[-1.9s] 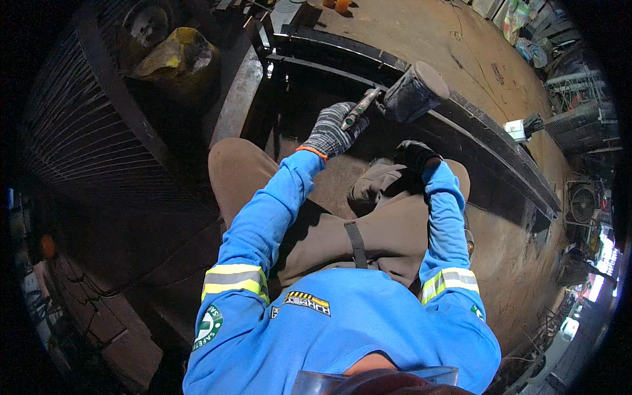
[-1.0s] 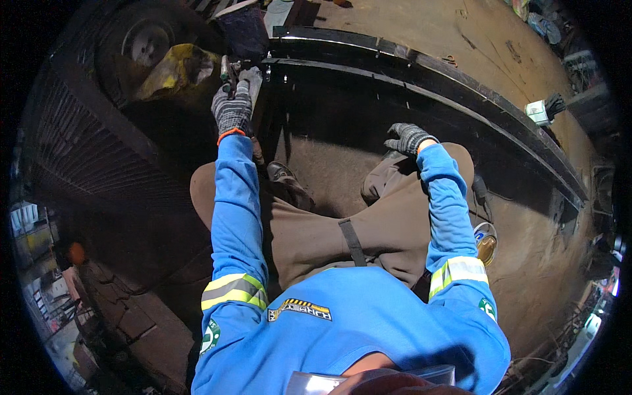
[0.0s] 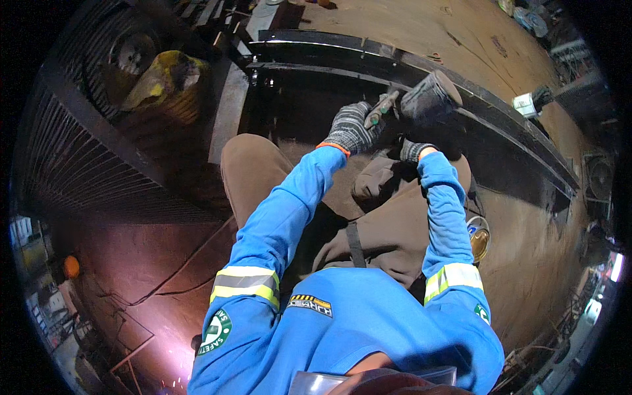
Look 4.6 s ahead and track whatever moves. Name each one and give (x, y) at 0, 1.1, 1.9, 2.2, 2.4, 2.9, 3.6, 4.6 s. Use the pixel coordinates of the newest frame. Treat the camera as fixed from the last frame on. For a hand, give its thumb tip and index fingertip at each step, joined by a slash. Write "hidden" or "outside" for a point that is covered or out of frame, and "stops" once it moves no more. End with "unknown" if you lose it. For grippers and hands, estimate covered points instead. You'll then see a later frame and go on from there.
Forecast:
paint spray gun with side cup: (403, 106) (345, 68) (300, 55) (297, 58) (269, 56) (330, 63) (271, 54) (368, 68)
round paint cup lid: (447, 88) (381, 30) (316, 9) (314, 13) (274, 11) (361, 17) (278, 8) (400, 35)
left hand: (379, 123)/(367, 115) (321, 90)/(312, 92) (294, 86)/(280, 91) (291, 89)/(278, 93) (270, 84)/(261, 89) (313, 92)/(301, 87) (274, 85)/(262, 88) (349, 95)/(338, 89)

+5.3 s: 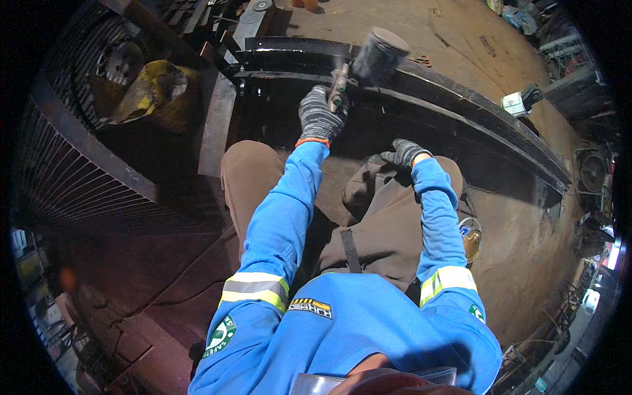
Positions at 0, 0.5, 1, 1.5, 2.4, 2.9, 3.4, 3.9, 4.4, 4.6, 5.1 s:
paint spray gun with side cup: (357, 74) (385, 86) (346, 69) (395, 96) (352, 72) (394, 99) (336, 69) (315, 77) (308, 93) (308, 95) (312, 101)
round paint cup lid: (390, 39) (423, 61) (371, 29) (439, 74) (379, 35) (438, 80) (364, 31) (349, 35) (346, 67) (347, 73) (372, 81)
left hand: (340, 99)/(328, 97) (361, 107)/(350, 102) (333, 96)/(320, 90) (373, 113)/(365, 102) (331, 96)/(322, 92) (373, 115)/(364, 105) (323, 91)/(315, 88) (303, 109)/(288, 98) (293, 127)/(281, 107) (293, 131)/(281, 110) (295, 136)/(285, 115)
right hand: (383, 157)/(395, 142) (385, 157)/(394, 142) (384, 157)/(393, 141) (389, 159)/(392, 142) (381, 155)/(389, 140) (394, 160)/(392, 145) (384, 158)/(394, 141) (357, 67)/(383, 26) (346, 103)/(356, 35) (351, 106)/(355, 39) (377, 120)/(368, 51)

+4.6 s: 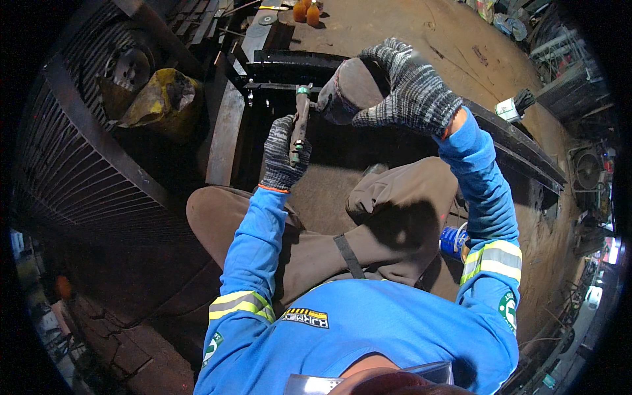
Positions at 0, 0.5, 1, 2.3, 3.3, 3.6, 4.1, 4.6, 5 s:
paint spray gun with side cup: (320, 105) (323, 111) (314, 116) (314, 104) (254, 110) (254, 119) (248, 112) (230, 112) (238, 108)
round paint cup lid: (360, 83) (384, 90) (398, 78) (358, 80) (246, 66) (238, 79) (238, 69) (215, 69) (229, 65)
long black steel beam: (472, 113) (472, 113) (472, 113) (472, 113) (415, 84) (404, 85) (407, 87) (406, 88) (415, 105)
left hand: (306, 138)/(295, 118) (307, 143)/(298, 123) (297, 146)/(294, 127) (300, 136)/(287, 118) (264, 155)/(257, 137) (264, 156)/(256, 141) (249, 163)/(254, 146) (244, 153)/(238, 144) (239, 137)/(231, 137)
right hand: (364, 113)/(367, 53) (389, 124)/(379, 64) (404, 124)/(392, 50) (354, 112)/(363, 52) (415, 101)/(420, 73) (410, 103)/(409, 78) (412, 108)/(415, 82) (416, 115)/(424, 86) (333, 195)/(329, 170)

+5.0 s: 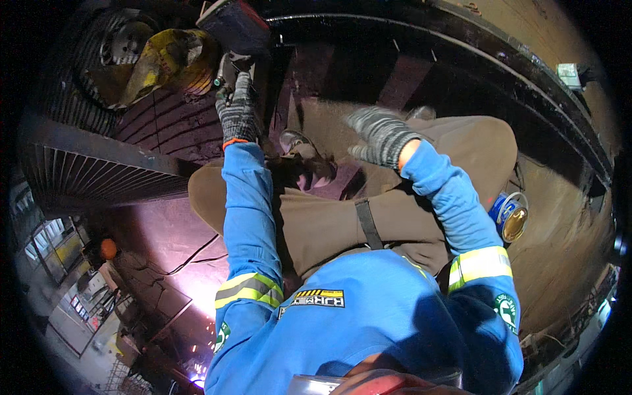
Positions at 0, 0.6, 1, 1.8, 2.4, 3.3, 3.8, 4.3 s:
paint spray gun with side cup: (237, 50) (220, 61) (254, 51) (389, 77) (219, 56) (425, 93) (315, 57) (210, 71)
round paint cup lid: (215, 9) (192, 21) (238, 8) (433, 40) (191, 19) (473, 72) (325, 9) (178, 38)
left hand: (241, 81)/(236, 82) (226, 84)/(229, 89) (256, 79)/(247, 82) (368, 102)/(351, 97) (234, 82)/(231, 86) (399, 111)/(387, 101) (312, 87)/(300, 92) (223, 99)/(222, 98)
right hand: (358, 142)/(353, 111) (355, 147)/(350, 124) (356, 153)/(352, 127) (372, 167)/(370, 144) (361, 167)/(359, 145) (387, 179)/(386, 156) (366, 173)/(363, 150) (351, 171)/(347, 158)

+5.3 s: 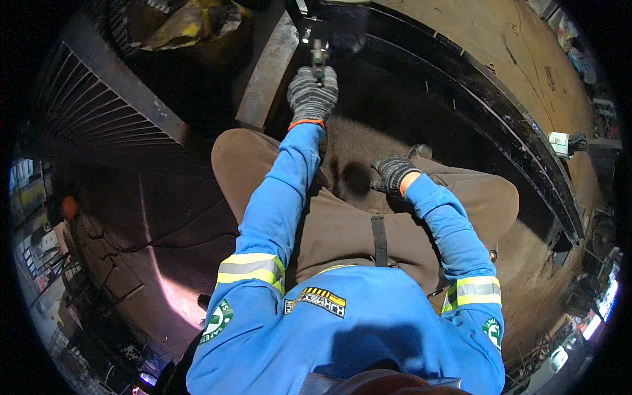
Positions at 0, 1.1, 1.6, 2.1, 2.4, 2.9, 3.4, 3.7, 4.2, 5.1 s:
paint spray gun with side cup: (332, 44) (452, 129) (403, 73) (416, 81) (456, 148) (396, 66) (363, 50) (439, 109) (451, 120) (327, 16)
round paint cup lid: hidden (496, 129) (436, 47) (452, 60) (501, 154) (429, 35) (383, 11) (478, 99) (493, 114) outside
left hand: (330, 71)/(316, 77) (421, 138)/(415, 123) (385, 101)/(369, 89) (393, 107)/(379, 98) (427, 153)/(426, 132) (377, 93)/(362, 82) (356, 79)/(340, 75) (412, 125)/(402, 114) (424, 135)/(418, 117) (330, 49)/(319, 45)
right hand: (374, 186)/(377, 167) (382, 198)/(386, 180) (380, 196)/(384, 178) (380, 197)/(383, 178) (380, 195)/(383, 177) (377, 194)/(380, 177) (376, 193)/(379, 176) (383, 196)/(387, 178) (383, 203)/(387, 181) (372, 193)/(372, 171)

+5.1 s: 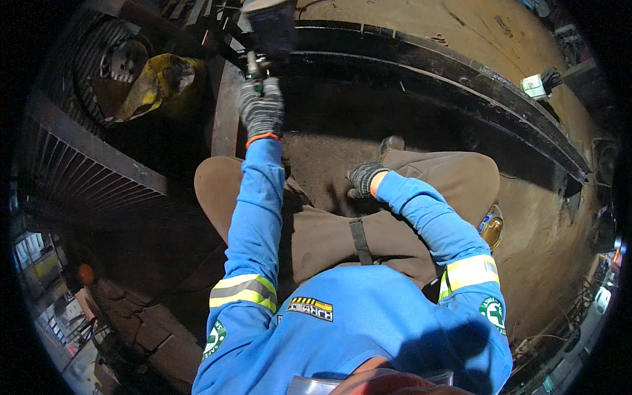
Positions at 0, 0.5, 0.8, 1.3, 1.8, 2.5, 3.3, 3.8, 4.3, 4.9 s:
paint spray gun with side cup: (267, 49) (263, 49) (373, 67) (366, 62) (267, 45) (420, 82) (250, 47) (400, 89) (237, 67) (389, 94)
round paint cup lid: (265, 4) (257, 7) (409, 29) (396, 25) (260, 2) (462, 62) (234, 8) (458, 60) (222, 21) (438, 56)
left hand: (278, 77)/(269, 76) (275, 76)/(266, 68) (350, 93)/(342, 82) (352, 89)/(339, 84) (274, 72)/(266, 75) (392, 103)/(382, 90) (259, 74)/(252, 74) (366, 118)/(353, 103) (249, 99)/(243, 101) (353, 124)/(347, 104)

